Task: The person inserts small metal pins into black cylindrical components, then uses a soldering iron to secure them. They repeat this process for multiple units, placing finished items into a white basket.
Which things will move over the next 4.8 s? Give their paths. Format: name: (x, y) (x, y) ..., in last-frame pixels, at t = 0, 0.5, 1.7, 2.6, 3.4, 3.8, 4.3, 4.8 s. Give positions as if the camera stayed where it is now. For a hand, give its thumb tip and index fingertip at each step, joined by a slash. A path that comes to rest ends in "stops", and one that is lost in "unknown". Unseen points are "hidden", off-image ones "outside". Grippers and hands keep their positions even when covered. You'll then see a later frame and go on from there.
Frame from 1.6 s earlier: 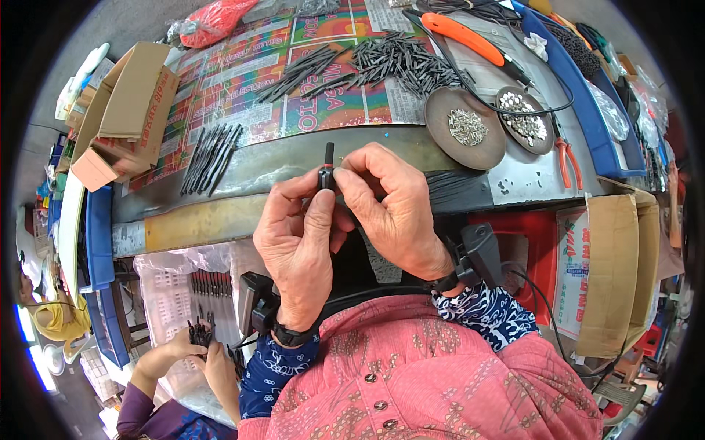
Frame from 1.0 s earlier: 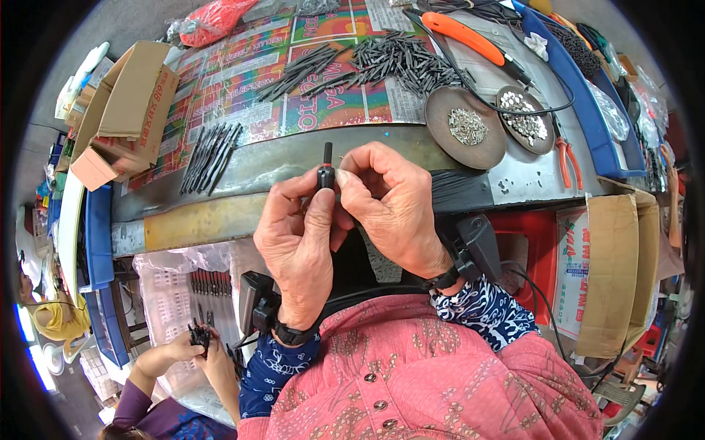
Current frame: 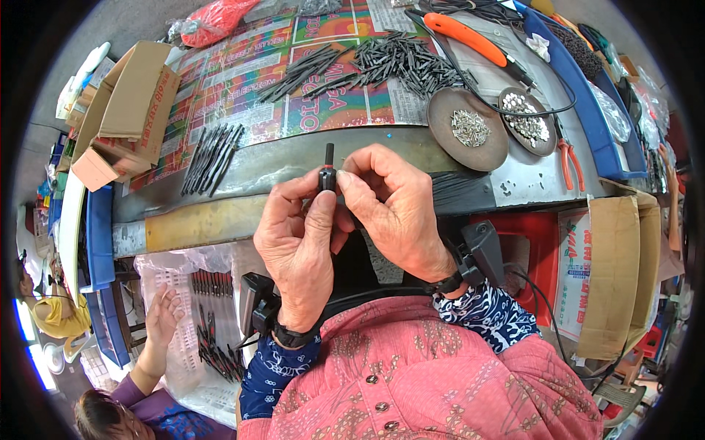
black and red tool handle: (327, 183) (330, 183) (329, 185) (332, 189) (332, 188) (338, 201) (339, 205) (337, 208)
flat black insert piece: (329, 154) (333, 154) (332, 156) (338, 160) (338, 159) (345, 167) stops
left hand: (326, 195)/(323, 173) (326, 194)/(324, 175) (328, 197)/(324, 176) (326, 199)/(329, 180) (328, 199)/(332, 179) (328, 200)/(337, 183) (328, 205)/(339, 191) (325, 202)/(337, 189)
right hand: (342, 181)/(350, 183) (348, 181)/(352, 176) (344, 177)/(351, 180) (350, 176)/(347, 142) (357, 175)/(351, 160) (355, 176)/(348, 145) (350, 176)/(343, 158) (353, 181)/(347, 156)

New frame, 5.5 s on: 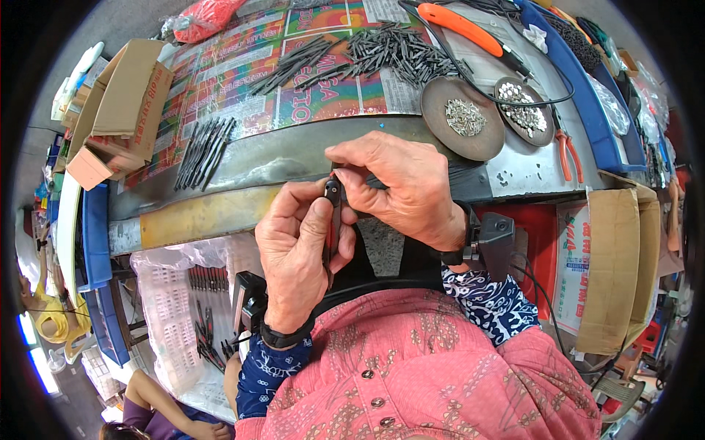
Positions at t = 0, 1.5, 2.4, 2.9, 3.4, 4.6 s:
black and red tool handle: (333, 202) (332, 194) (327, 188) (329, 191) (330, 189) (299, 173)
flat black insert piece: (335, 167) (335, 178) (336, 171) (336, 173) (337, 172) (307, 147)
left hand: (322, 198)/(334, 187) (334, 202)/(328, 182) (333, 199)/(323, 181) (331, 197)/(324, 179) (331, 198)/(325, 179) (304, 184)/(296, 167)
right hand: (344, 171)/(338, 152) (341, 171)/(338, 154) (342, 164)/(346, 147) (338, 167)/(339, 148) (343, 164)/(337, 149) (334, 123)/(336, 115)

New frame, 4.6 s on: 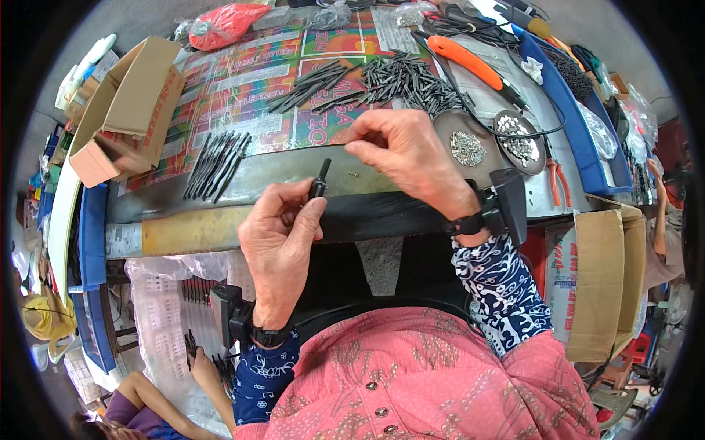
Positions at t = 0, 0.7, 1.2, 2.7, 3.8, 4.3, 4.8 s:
black and red tool handle: (316, 192) (295, 198) (324, 222) (319, 181) (331, 238) (335, 219) (326, 214)
flat black insert piece: (325, 168) (300, 172) (331, 177) (324, 156) (357, 222) (398, 171) (381, 143)
left hand: (321, 204)/(313, 187) (293, 204)/(294, 192) (312, 205)/(325, 196) (319, 193)/(315, 180) (344, 241)/(343, 223) (339, 220)/(331, 206) (334, 216)/(325, 200)
right hand: (352, 148)/(353, 140) (349, 140)/(347, 131) (339, 176)/(335, 166) (366, 175)/(368, 166) (368, 233)/(373, 217) (403, 190)/(415, 176) (396, 149)/(398, 146)

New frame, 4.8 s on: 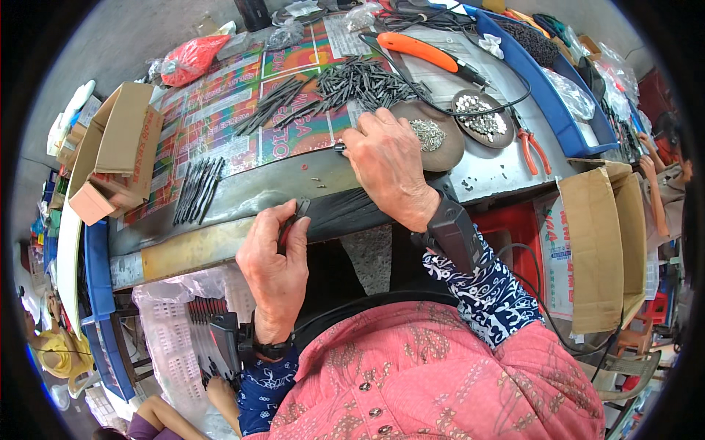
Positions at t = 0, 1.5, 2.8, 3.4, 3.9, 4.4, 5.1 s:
black and red tool handle: (294, 220) (278, 222) (316, 184) (304, 184) (303, 183) (299, 176) (299, 176)
left hand: (302, 221)/(291, 207) (286, 228)/(279, 215) (316, 189)/(316, 176) (306, 187)/(304, 177) (307, 185)/(302, 177) (299, 180)/(296, 172) (303, 179)/(300, 173)
right hand: (355, 149)/(356, 146) (337, 161)/(339, 156) (497, 144)/(508, 131) (499, 124)/(513, 120) (536, 44)/(549, 47) unknown

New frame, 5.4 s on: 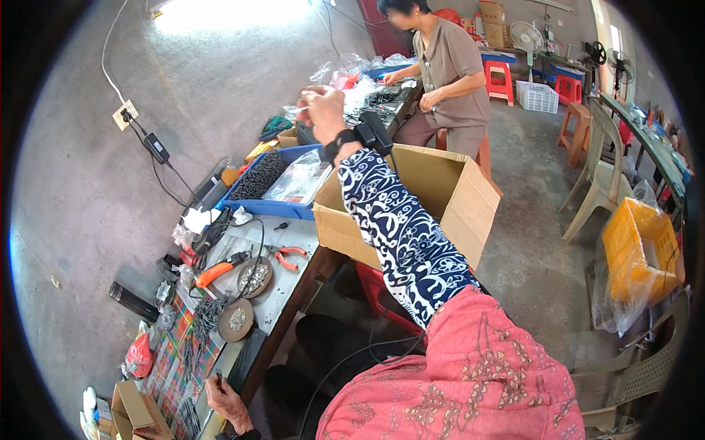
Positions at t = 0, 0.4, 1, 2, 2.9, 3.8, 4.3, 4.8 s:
black and red tool handle: (219, 381) (219, 380) (220, 381) (220, 380) (216, 383) (206, 399) stops
left hand: (221, 381)/(217, 380) (222, 380)/(218, 379) (222, 381)/(218, 380) (223, 380)/(219, 380) (218, 383)/(214, 383) (207, 396)/(205, 399) stops
right hand: (303, 93)/(302, 92) (334, 105)/(333, 106) (334, 109)/(333, 111) (327, 118)/(327, 121) (323, 122)/(324, 125) (332, 102)/(326, 112) (310, 146)/(317, 140) (313, 145)/(304, 155)

